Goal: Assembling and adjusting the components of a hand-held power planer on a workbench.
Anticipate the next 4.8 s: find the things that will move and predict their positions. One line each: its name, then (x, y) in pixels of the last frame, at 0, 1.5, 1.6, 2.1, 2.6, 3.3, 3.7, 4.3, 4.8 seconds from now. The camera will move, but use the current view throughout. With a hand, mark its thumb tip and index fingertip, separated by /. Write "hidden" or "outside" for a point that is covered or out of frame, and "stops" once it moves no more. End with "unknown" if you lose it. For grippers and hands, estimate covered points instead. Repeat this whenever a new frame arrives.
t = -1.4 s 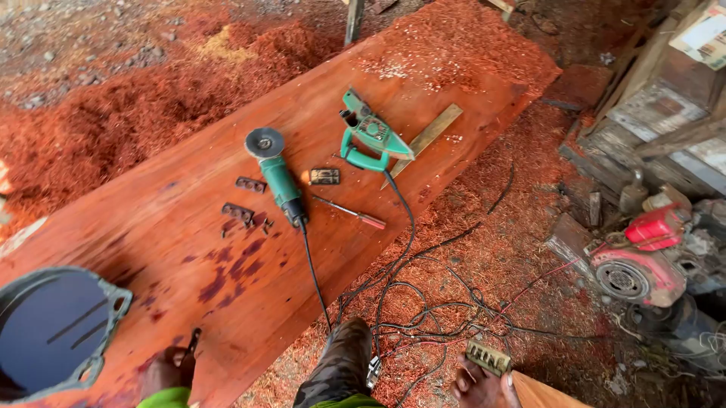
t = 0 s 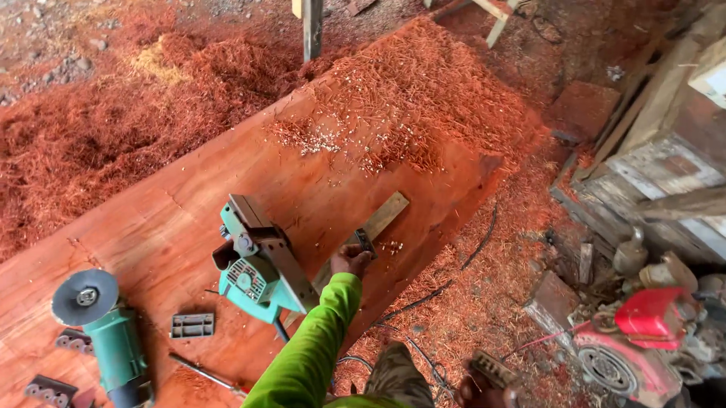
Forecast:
planer blade with holder, shiny edge: (493, 371) (352, 294) (333, 313) (336, 308) (273, 395) outside outside hidden hidden
dark planer blade with holder: (364, 243) (328, 293) stops
black blade-setting gauge block: (193, 325) (193, 325) (138, 364) (166, 380) outside outside outside outside outside
red-handled screwdriver: (211, 377) (211, 377) (211, 377) (211, 377) (211, 377) (211, 377) (229, 368) outside outside
left hand: (366, 253)/(361, 248) (164, 384)/(123, 392) (158, 357)/(108, 373) (146, 398)/(148, 385) outside outside outside outside outside
right hand: (480, 361)/(473, 348) (368, 289)/(340, 299) (355, 299)/(320, 314) (342, 298)/(331, 298) (291, 398)/(285, 394) outside (245, 392)/(243, 362) outside outside

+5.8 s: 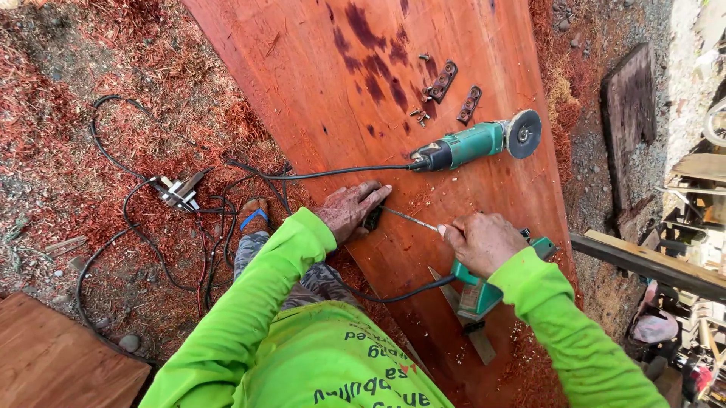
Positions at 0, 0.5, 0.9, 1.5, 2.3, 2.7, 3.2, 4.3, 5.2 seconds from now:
black blade-setting gauge block: (372, 216) (372, 217) (373, 220) (373, 216) (374, 217) (376, 221) (378, 216) (371, 193) (396, 250)
red-handled screwdriver: (424, 224) (423, 222) (419, 215) (425, 245) (422, 243) (422, 242) (426, 238) (447, 208) (440, 235)
left hand: (364, 236)/(387, 188) (364, 237)/(388, 191) (365, 240)/(386, 194) (363, 236)/(382, 198) (362, 235)/(385, 198) (366, 234)/(386, 200) (368, 229)/(385, 202) (365, 214)/(385, 175) (403, 260)/(405, 246)
right hand: (449, 233)/(465, 247) (443, 237)/(461, 245) (439, 226)/(437, 216) (441, 262)/(442, 250) (442, 261)/(438, 248) (435, 257)/(448, 263) (437, 251)/(453, 250) (417, 236)/(425, 226) (388, 274)/(409, 244)

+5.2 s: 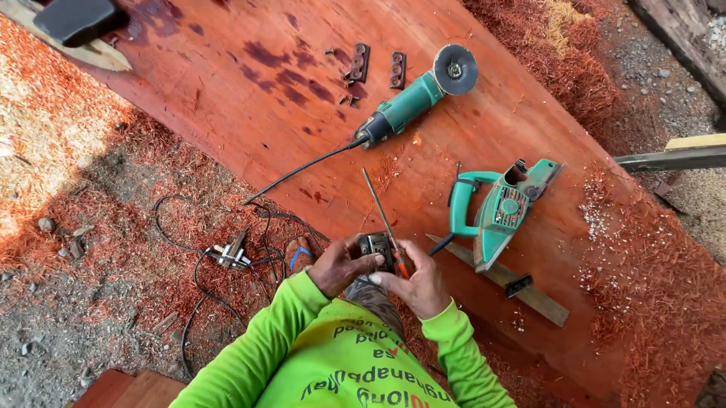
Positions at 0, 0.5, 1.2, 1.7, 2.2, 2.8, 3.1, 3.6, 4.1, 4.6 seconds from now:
planer blade with holder, shiny edge: (380, 249) (377, 259) (382, 274) (381, 261) (389, 262) (359, 225) (357, 220) (355, 222) (357, 224) hidden
black blade-setting gauge block: (375, 253) (371, 261) (376, 275) (377, 263) (384, 264) (352, 228) (350, 222) (349, 223) (350, 225) (353, 229)
red-handled screwdriver: (387, 226) (409, 242) (369, 278) (438, 249) (451, 251) (441, 278) (425, 295) (425, 292) (425, 292) (431, 301)
left hand: (385, 260)/(386, 245) (381, 266)/(382, 232) (381, 286)/(383, 246) (382, 277)/(393, 238) (391, 282)/(399, 249) (363, 245)/(365, 203) (362, 236)/(363, 197) (360, 242)/(364, 201) (359, 246)/(367, 203) (356, 246)/(370, 209)
right hand: (373, 278)/(388, 241) (395, 298)/(407, 245) (392, 304)/(384, 244) (403, 293)/(414, 266) (404, 285)/(410, 285) (455, 325)/(461, 290) (441, 338)/(449, 311) (445, 341)/(453, 316) (445, 342)/(453, 314) (448, 340)/(464, 322)

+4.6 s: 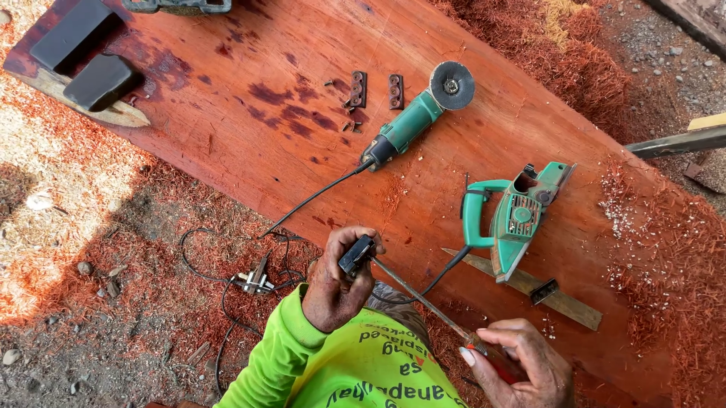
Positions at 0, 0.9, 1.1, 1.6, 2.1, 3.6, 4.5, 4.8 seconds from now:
black blade-setting gauge block: (356, 255) (355, 252) (353, 250) (356, 245) (344, 230) (345, 232) (347, 240) (348, 240)
red-handled screwdriver: (445, 318) (442, 314) (438, 317) (436, 309) (432, 311) (431, 300) (425, 305) (423, 308)
left hand: (362, 271)/(371, 234) (362, 274)/(368, 231) (361, 274)/(368, 229) (360, 270)/(371, 228) (360, 242)/(353, 209) (358, 250)/(359, 213) (358, 256)/(364, 221) (359, 259)/(365, 222)
right hand: (466, 357)/(480, 338) (464, 351)/(480, 336) (460, 355)/(478, 338) (463, 349)/(474, 335) (456, 350)/(470, 331) (460, 336)/(469, 319) (448, 336)/(456, 325) (443, 339)/(454, 318)

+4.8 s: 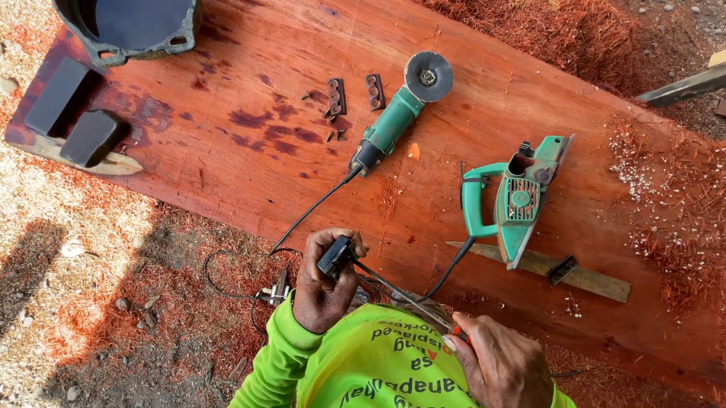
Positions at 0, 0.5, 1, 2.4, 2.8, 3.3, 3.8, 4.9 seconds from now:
planer blade with holder, shiny edge: hidden hidden hidden (609, 284) (588, 284) (595, 274) stops
dark planer blade with holder: (561, 270) (561, 270) (561, 270) (561, 270) (561, 270) (568, 279) (556, 283) (396, 260)
black blade-setting gauge block: (336, 256) (342, 263) (356, 267) (534, 290) (535, 286) (534, 294) (527, 300) (394, 256)
red-handled screwdriver: (425, 311) (428, 317) (507, 293) (610, 261) (583, 269) (545, 267) (539, 266) (416, 242)
left hand: (351, 273)/(349, 236) (356, 282)/(356, 240) (361, 274)/(369, 240) (543, 287)/(536, 281) (542, 284)/(534, 278) (540, 295)/(533, 286) (525, 314)/(519, 283) (399, 262)/(384, 241)
right hand: (450, 339)/(458, 317) (454, 345)/(457, 337) (524, 332)/(516, 317) (602, 299)/(615, 266) (582, 302)/(594, 270) (556, 297)/(559, 265) (554, 287)/(554, 279) (408, 273)/(409, 265)

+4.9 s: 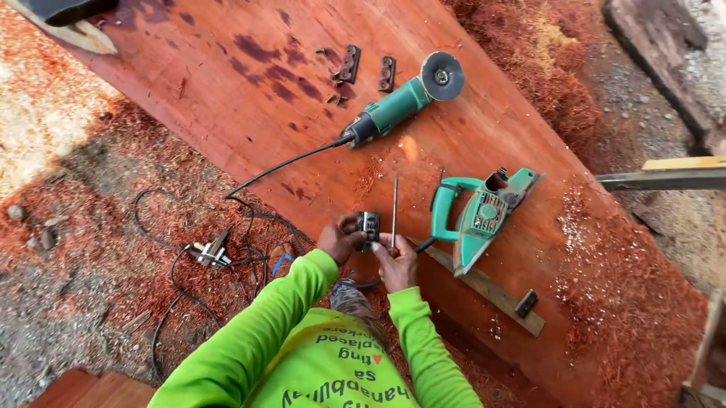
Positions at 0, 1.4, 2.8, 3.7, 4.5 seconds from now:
black blade-setting gauge block: (366, 230) (379, 235) (382, 233) stops
red-handled screwdriver: (394, 221) (426, 247) (416, 233) (423, 226) (430, 253)
left hand: (369, 236)/(361, 214) (377, 256)/(385, 211) (382, 253)/(385, 221) (379, 253)/(381, 224) (379, 251)/(379, 225)
right hand: (377, 246)/(380, 240) (443, 262)/(443, 251) (433, 240)/(457, 254) (445, 242)/(446, 231) (450, 268)/(448, 254)

